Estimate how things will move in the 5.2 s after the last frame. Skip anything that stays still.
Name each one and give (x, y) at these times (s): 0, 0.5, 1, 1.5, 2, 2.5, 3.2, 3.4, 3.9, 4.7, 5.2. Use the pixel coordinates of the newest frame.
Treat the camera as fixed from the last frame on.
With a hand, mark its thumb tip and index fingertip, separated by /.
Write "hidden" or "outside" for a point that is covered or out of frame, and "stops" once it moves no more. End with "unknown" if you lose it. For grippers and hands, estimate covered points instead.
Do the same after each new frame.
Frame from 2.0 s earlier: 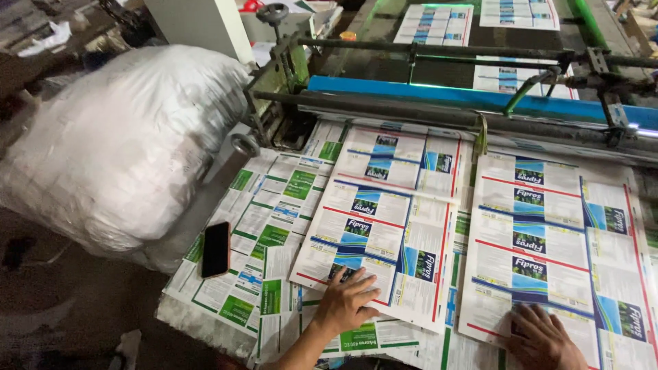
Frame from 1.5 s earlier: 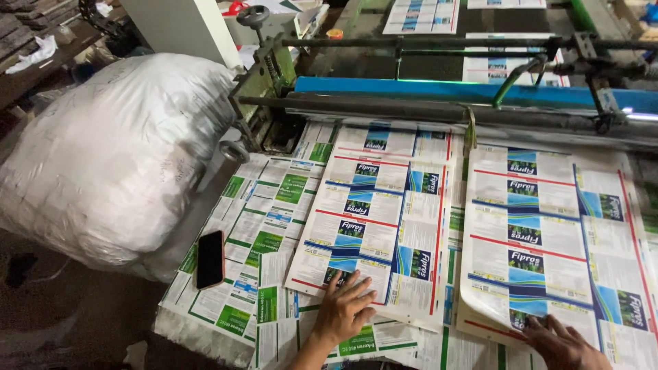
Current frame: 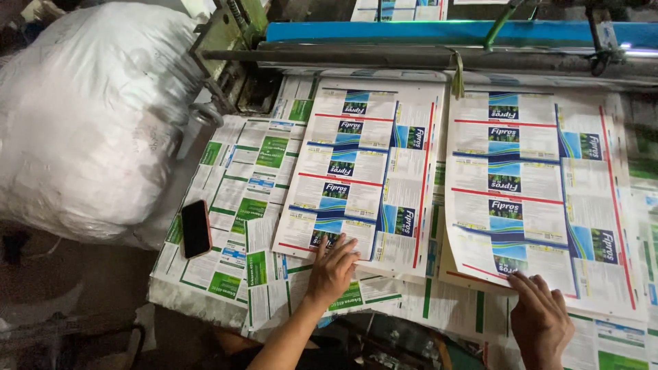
Fipros printed sheet: (532, 195) (530, 185) (540, 174) (539, 149) outside stops
Fipros printed sheet: (362, 173) (362, 173) (362, 173) (362, 173) (360, 168) (366, 158) (369, 138) (368, 123) outside stops
Fipros printed sheet: hidden hidden (553, 208) (553, 208) (553, 208) (553, 208) (553, 208) (553, 208) (553, 208) (540, 200) (535, 183)
left hand: (355, 262)/(357, 257) (357, 261)/(359, 256) (354, 262)/(356, 257) (354, 263)/(356, 260) (348, 237)/(353, 239) (350, 237)/(360, 233) (357, 202)/(369, 195) (366, 215)/(371, 195) (354, 288)/(358, 251) (351, 252)/(347, 242) (356, 259)/(347, 258)
right hand: (528, 286)/(512, 278) (509, 295)/(502, 275) (513, 275)/(505, 256) (518, 252)/(519, 225) (517, 245)/(522, 228) (521, 241)/(523, 232) (521, 251)/(521, 239) (510, 257)/(516, 233) (504, 295)/(513, 270) (522, 289)/(521, 266) (580, 266)/(577, 256)

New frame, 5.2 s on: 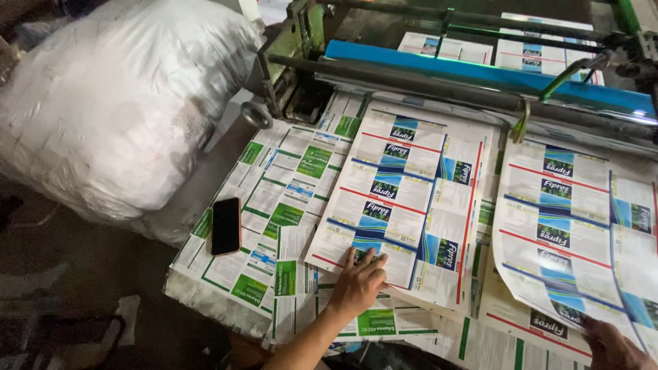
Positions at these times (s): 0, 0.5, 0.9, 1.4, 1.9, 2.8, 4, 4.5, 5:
Fipros printed sheet: (581, 242) (574, 251) (579, 260) outside outside outside stops
Fipros printed sheet: (403, 200) (403, 200) (403, 200) (403, 200) (403, 200) (407, 220) (430, 186) (432, 166) (502, 56)
left hand: (388, 284)/(379, 282) (386, 289)/(377, 285) (389, 284)/(380, 281) (386, 283)/(377, 283) (384, 283)/(376, 284) (386, 297)/(379, 297) (376, 250)/(390, 250) (393, 233)/(399, 226) (390, 311)/(391, 281)
right hand: (605, 333)/(603, 323) (563, 340)/(555, 326) (552, 347)/(545, 330) (563, 357)/(551, 337) (541, 338)/(556, 315) (566, 317)/(572, 300) (570, 313)/(578, 303) (565, 314)/(575, 302) (551, 327)/(565, 311)

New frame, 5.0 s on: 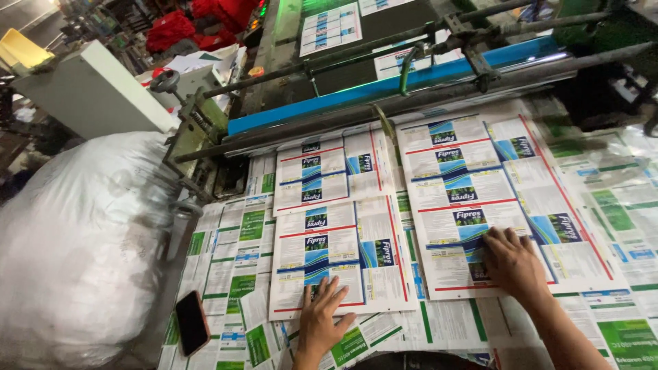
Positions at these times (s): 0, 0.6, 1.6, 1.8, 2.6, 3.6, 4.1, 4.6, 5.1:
Fipros printed sheet: (488, 200) (486, 192) (479, 174) (475, 164) (409, 51) stops
Fipros printed sheet: (339, 252) (339, 252) (339, 252) (339, 252) (322, 208) (329, 190) (327, 78) stops
Fipros printed sheet: hidden hidden (461, 230) (461, 230) (461, 230) (461, 230) (461, 230) (461, 230) (489, 187)
left hand: (354, 316)/(345, 289) (349, 299)/(348, 291) (354, 303)/(345, 289) (354, 301)/(346, 288) (326, 276)/(328, 275) (331, 257)/(340, 250) (346, 282)/(345, 269) (344, 316)/(339, 299) (344, 304)/(342, 303)
right hand: (483, 255)/(487, 236) (498, 276)/(488, 272) (497, 266)/(482, 248) (492, 257)/(473, 235) (481, 231)/(478, 222) (478, 227)/(477, 220) (478, 230)/(478, 217) (484, 303)/(479, 272) (496, 287)/(485, 274)

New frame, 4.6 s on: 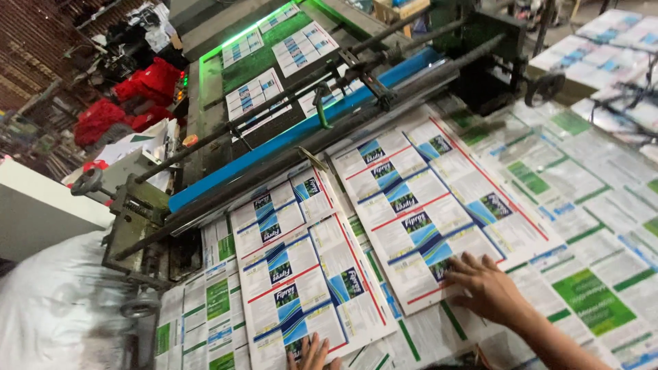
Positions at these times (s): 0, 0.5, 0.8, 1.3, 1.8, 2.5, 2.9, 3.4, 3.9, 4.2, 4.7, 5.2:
Fipros printed sheet: (432, 200) (428, 198) (421, 195) (409, 202) (399, 198) (397, 185) (268, 123) stops
Fipros printed sheet: (311, 288) (311, 288) (311, 288) (311, 288) (311, 288) (311, 288) (296, 269) (181, 260) (224, 234) (241, 224) (225, 146) (225, 146)
left hand: (338, 359)/(328, 341) (330, 347)/(329, 347) (329, 347)/(329, 345) (332, 357)/(330, 355) (331, 358)/(329, 354) (342, 359)/(339, 348) (325, 338)/(325, 336) (297, 346)/(302, 329) (302, 320)/(309, 308) (293, 295)/(300, 286) (327, 332)/(312, 313) (339, 365)/(318, 335)
right hand: (455, 303)/(442, 274) (462, 283)/(450, 274) (462, 274)/(446, 262) (481, 272)/(450, 261) (468, 271)/(444, 261) (447, 260)/(428, 237) (445, 245)/(425, 226) (442, 232)/(424, 222) (430, 232)/(423, 228) (425, 233)/(418, 228) (439, 236)/(427, 225) (459, 294)/(443, 262)

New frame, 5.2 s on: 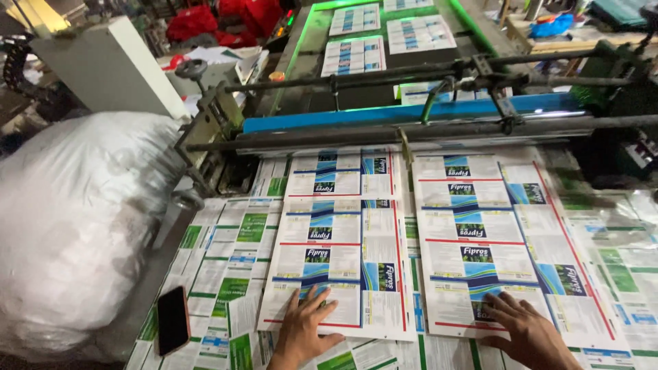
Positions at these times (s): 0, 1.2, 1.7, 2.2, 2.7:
Fipros printed sheet: (499, 239) (500, 242) (495, 237) (488, 220) (482, 204)
left hand: (344, 339)/(333, 303) (343, 328)/(336, 323) (345, 336)/(338, 321) (340, 327)/(335, 311) (339, 335)/(333, 320)
right hand: (483, 340)/(480, 303) (511, 340)/(496, 320) (499, 337)/(486, 311) (488, 314)/(475, 288) (478, 291)/(469, 267)

